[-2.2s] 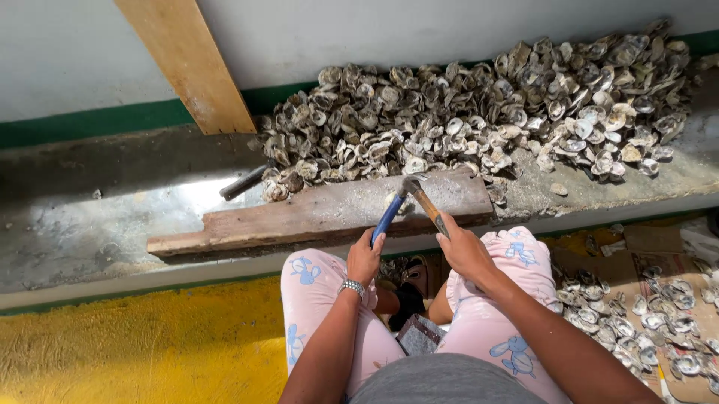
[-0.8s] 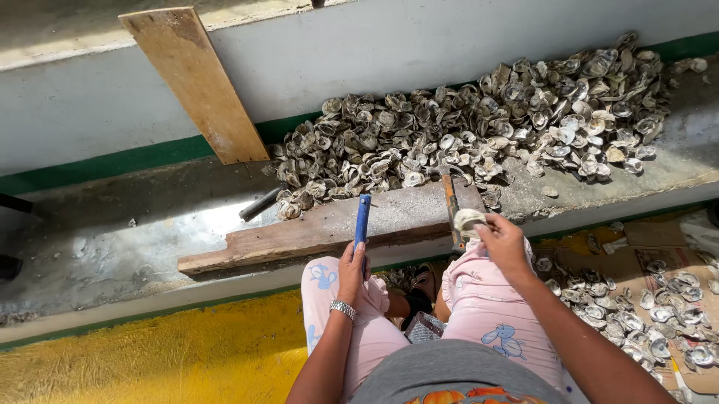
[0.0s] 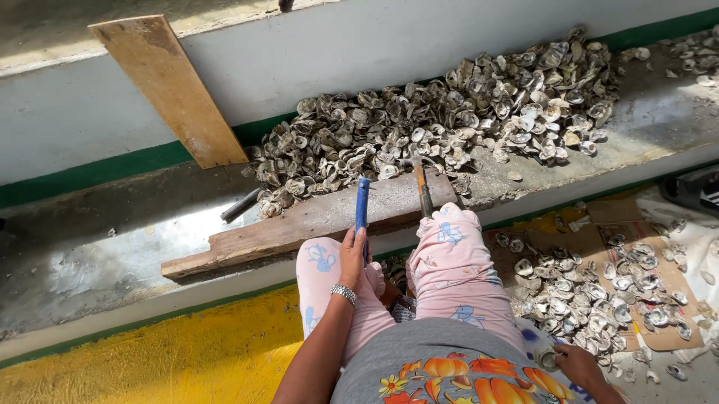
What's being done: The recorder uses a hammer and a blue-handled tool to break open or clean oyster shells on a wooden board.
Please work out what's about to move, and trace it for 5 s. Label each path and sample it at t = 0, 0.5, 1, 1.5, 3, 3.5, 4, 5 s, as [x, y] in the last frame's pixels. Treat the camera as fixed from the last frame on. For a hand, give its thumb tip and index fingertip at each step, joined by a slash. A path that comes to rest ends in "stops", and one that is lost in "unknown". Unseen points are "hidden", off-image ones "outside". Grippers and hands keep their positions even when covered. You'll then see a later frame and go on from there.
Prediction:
blue-handled tool: [362, 208] [335, 219] [323, 221] [298, 222] [304, 214] [305, 212] [303, 214] [285, 218]
pale oyster shell: [548, 358] [594, 350] hidden hidden hidden hidden hidden hidden
white oyster shell: hidden hidden hidden hidden [347, 117] [347, 150] [415, 178] hidden
left hand: [363, 228]/[370, 225] [337, 240]/[343, 235] [327, 239]/[333, 239] [304, 240]/[299, 235] [306, 228]/[306, 227] [308, 226]/[308, 224] [308, 232]/[306, 229] [291, 235]/[289, 232]
right hand: [552, 356]/[552, 347] [603, 349]/[608, 345] [543, 270]/[543, 269] [409, 187]/[408, 186] [342, 122]/[350, 111] [351, 158]/[346, 145] [412, 165]/[402, 152] [502, 234]/[499, 227]

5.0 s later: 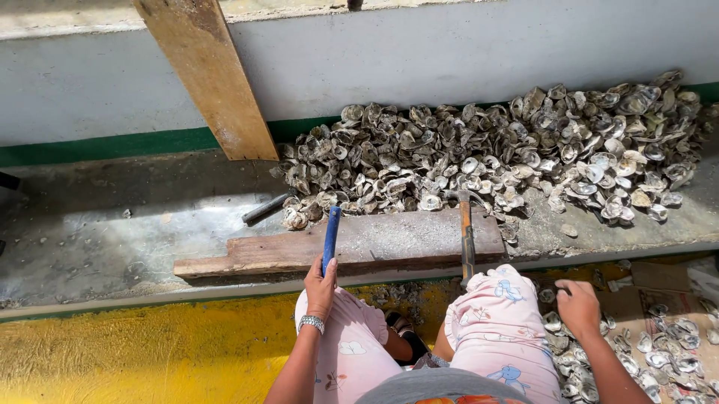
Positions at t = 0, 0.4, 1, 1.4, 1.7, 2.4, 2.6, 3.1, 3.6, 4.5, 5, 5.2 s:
claw hammer with orange and black handle: [467, 233] [467, 233] [467, 233] [467, 233] [467, 233] [467, 233] [463, 225] [466, 224] [447, 239] [451, 234] [447, 241] [453, 232]
blue-handled tool: [330, 238] [332, 235] [337, 233] [338, 234] [363, 237] [400, 237] [404, 238] [402, 235] [407, 242] [399, 232] stops
rough grey oyster shell: hidden [414, 187] [381, 181] [405, 226] [414, 235] [433, 227] stops
left hand: [335, 260]/[332, 253] [335, 256]/[335, 251] [338, 254]/[336, 247] [339, 255]/[336, 248] [359, 257]/[356, 252] [396, 252]/[390, 250] [401, 253]/[393, 249] [397, 252]/[390, 247] [403, 253]/[396, 249] [395, 246]/[388, 242] stops
right hand: [562, 292]/[559, 282] [433, 204]/[426, 196] [417, 196]/[413, 191] [418, 220]/[414, 226] [412, 225]/[415, 223] [414, 235]/[413, 235] [451, 234]/[464, 221] [466, 236]/[476, 217] [448, 249]/[451, 234] [449, 244]/[456, 228] [445, 251]/[452, 233] [450, 241]/[460, 221]

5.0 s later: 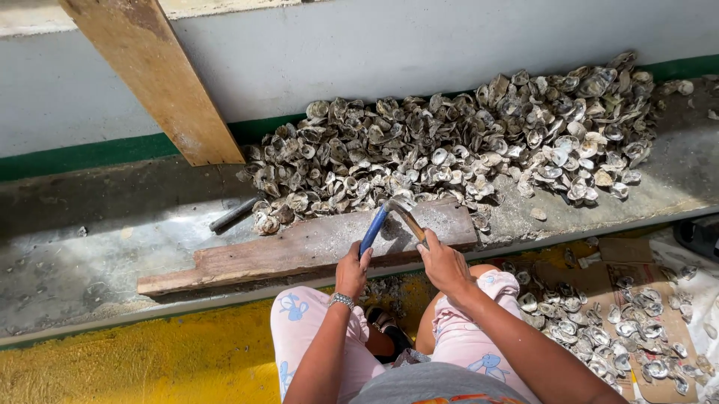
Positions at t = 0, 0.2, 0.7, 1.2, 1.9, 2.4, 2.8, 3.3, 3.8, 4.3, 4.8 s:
claw hammer with orange and black handle: [420, 235] [425, 226] [420, 233] [425, 227] [456, 222] [456, 222] [454, 222] [451, 214] [438, 239] stops
blue-handled tool: [372, 231] [375, 230] [376, 232] [370, 232] [345, 237] [352, 240] [375, 231] [382, 239] [382, 242] [382, 237] [383, 227]
rough grey oyster shell: [393, 224] [393, 224] [393, 224] [393, 224] [407, 236] [381, 217] [393, 220] stops
left hand: [370, 245]/[364, 241] [371, 247]/[365, 242] [374, 250]/[367, 246] [369, 249]/[363, 247] [349, 256]/[340, 251] [354, 259]/[347, 255] [373, 246]/[369, 245] [380, 255]/[376, 253] [378, 257]/[373, 253] [378, 254]/[373, 249] [380, 243]/[376, 240]
right hand: [419, 245]/[425, 226] [422, 234]/[431, 214] [423, 246]/[426, 231] [422, 238]/[431, 226] [414, 259]/[408, 234] [389, 217]/[397, 206] [445, 227]/[457, 217] [447, 220]/[453, 225] [436, 242]/[447, 249] stops

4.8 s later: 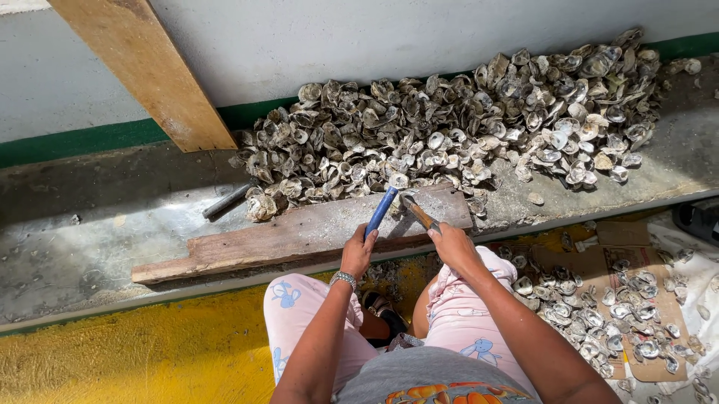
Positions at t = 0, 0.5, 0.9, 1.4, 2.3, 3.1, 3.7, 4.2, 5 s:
claw hammer with orange and black handle: [431, 224] [438, 227] [428, 220] [422, 213] [414, 207] [413, 208] [457, 213] [448, 211] [448, 211]
blue-handled tool: [379, 214] [371, 221] [375, 219] [372, 219] [371, 217] [377, 226] [330, 228] [317, 228] [329, 228]
rough grey oyster shell: [394, 206] [394, 206] [394, 206] [394, 206] [394, 206] [394, 206] [394, 206] [371, 197] [352, 215]
left hand: [375, 231]/[371, 227] [368, 239]/[364, 235] [371, 237]/[368, 234] [370, 238]/[366, 234] [371, 236]/[370, 235] [375, 240]/[372, 237] [332, 249]/[335, 243] [317, 249]/[322, 245] [326, 248]/[330, 243]
right hand: [430, 231]/[440, 239] [438, 233]/[444, 241] [426, 226]/[437, 227] [420, 219]/[427, 221] [413, 215]/[419, 207] [414, 217]/[415, 200] [452, 217]/[456, 202] [372, 210]/[377, 191] [395, 201]/[397, 189]

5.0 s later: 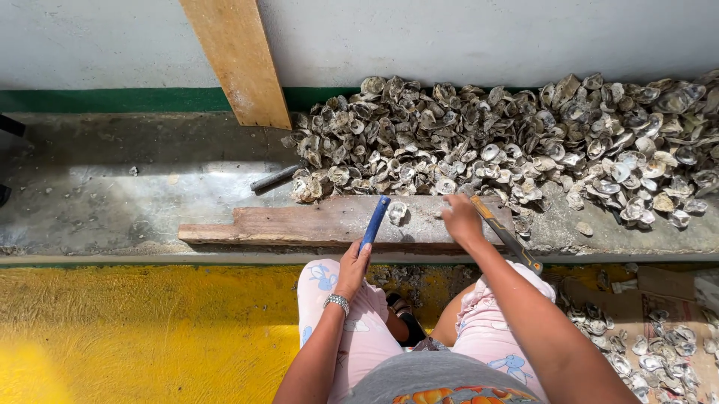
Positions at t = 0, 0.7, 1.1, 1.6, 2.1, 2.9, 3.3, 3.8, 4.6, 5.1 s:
claw hammer with orange and black handle: [499, 228] [479, 215] [432, 240] [488, 204] [488, 217] stops
blue-handled tool: [373, 224] [383, 230] [381, 232] [388, 233] [371, 226] [375, 225] [375, 227] [380, 228] [397, 221] [406, 227]
small oyster shell piece: [443, 216] [443, 216] [443, 216] [443, 216] [443, 216] [443, 216] [441, 212] [453, 232] [427, 210] [429, 219]
left hand: [368, 244]/[371, 239] [377, 246]/[372, 241] [377, 248]/[373, 244] [381, 250]/[378, 247] [365, 245]/[367, 245] [368, 244]/[373, 245] [372, 246]/[372, 248] [375, 247]/[375, 248] [391, 238]/[390, 240] [400, 241]/[393, 239]
right hand: [443, 209]/[446, 198] [480, 229]/[487, 237] [437, 250]/[441, 243] [486, 215]/[497, 203] [398, 227]/[399, 218] [571, 306]/[571, 302] [442, 221]/[439, 204] [456, 231]/[442, 221] [421, 209]/[423, 206] [449, 217]/[457, 203]

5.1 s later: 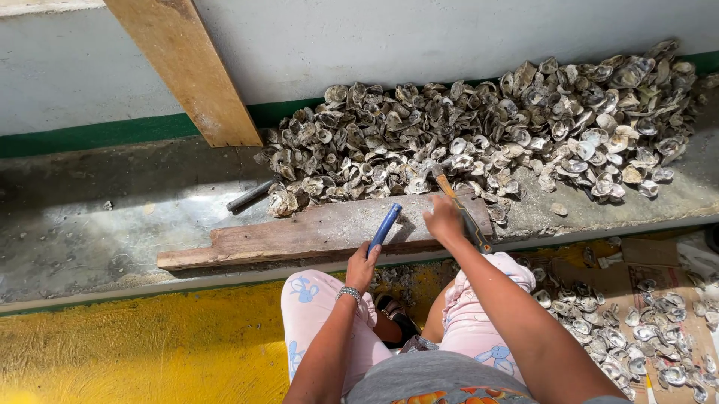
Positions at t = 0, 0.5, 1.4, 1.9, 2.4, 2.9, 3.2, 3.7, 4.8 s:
blue-handled tool: [383, 229] [385, 228] [385, 228] [347, 236] [349, 236] [351, 241] [336, 233] [320, 229] [324, 226]
small oyster shell piece: [400, 217] [400, 217] [400, 217] [394, 220] [442, 235] hidden hidden hidden hidden
left hand: [378, 243]/[373, 242] [379, 242]/[373, 240] [379, 245]/[380, 249] [345, 258]/[350, 257] [346, 257]/[351, 259] [347, 262]/[352, 260] [329, 256]/[328, 252] [315, 249]/[309, 244] [319, 243]/[313, 241]
right hand: [424, 214]/[431, 199] [454, 210]/[465, 203] [448, 215]/[457, 213] [397, 223]/[399, 214] [455, 235]/[449, 226] [569, 392]/[572, 399] [525, 302]/[517, 310] [468, 184]/[465, 176] [422, 159]/[412, 139]

